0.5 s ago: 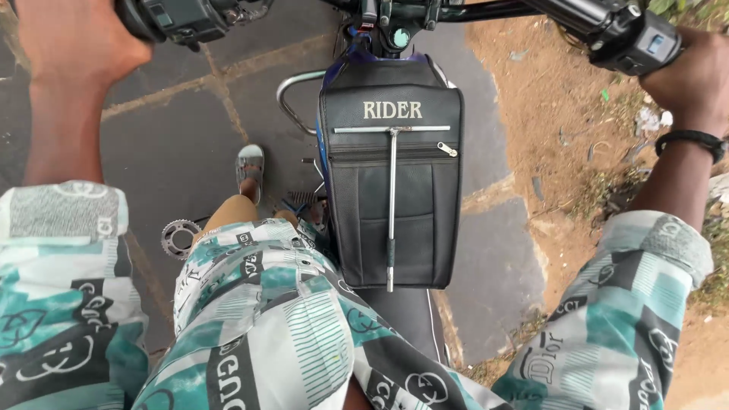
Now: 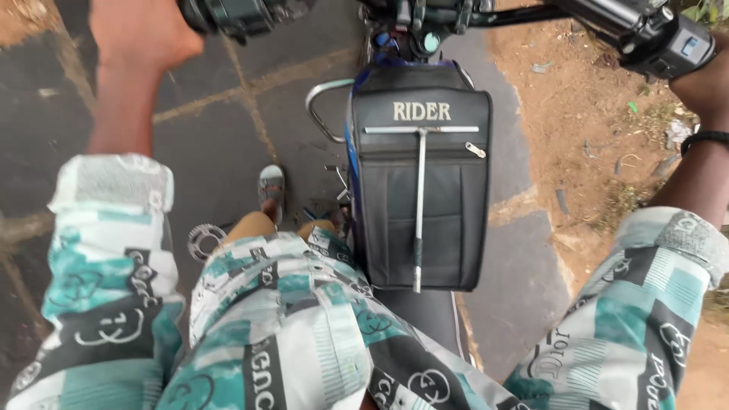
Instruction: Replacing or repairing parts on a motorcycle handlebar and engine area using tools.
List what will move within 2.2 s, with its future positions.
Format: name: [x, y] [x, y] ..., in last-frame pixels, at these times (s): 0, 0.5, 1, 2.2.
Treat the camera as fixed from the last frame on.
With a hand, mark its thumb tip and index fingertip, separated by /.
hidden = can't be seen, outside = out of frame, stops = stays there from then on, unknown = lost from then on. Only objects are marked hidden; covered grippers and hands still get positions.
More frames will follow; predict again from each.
silver T-handle socket wrench: [420, 196] [420, 196] [398, 194] [280, 263]
blue and black motorcycle: [404, 171] [388, 164] [353, 163] [316, 177]
left hand: [180, 31]/[167, 16] [148, 15]/outside [164, 93]/[160, 41] [215, 191]/[228, 186]
right hand: [664, 62]/[691, 35] [649, 73]/[688, 28] [393, 195]/[413, 183] [253, 276]/[255, 279]

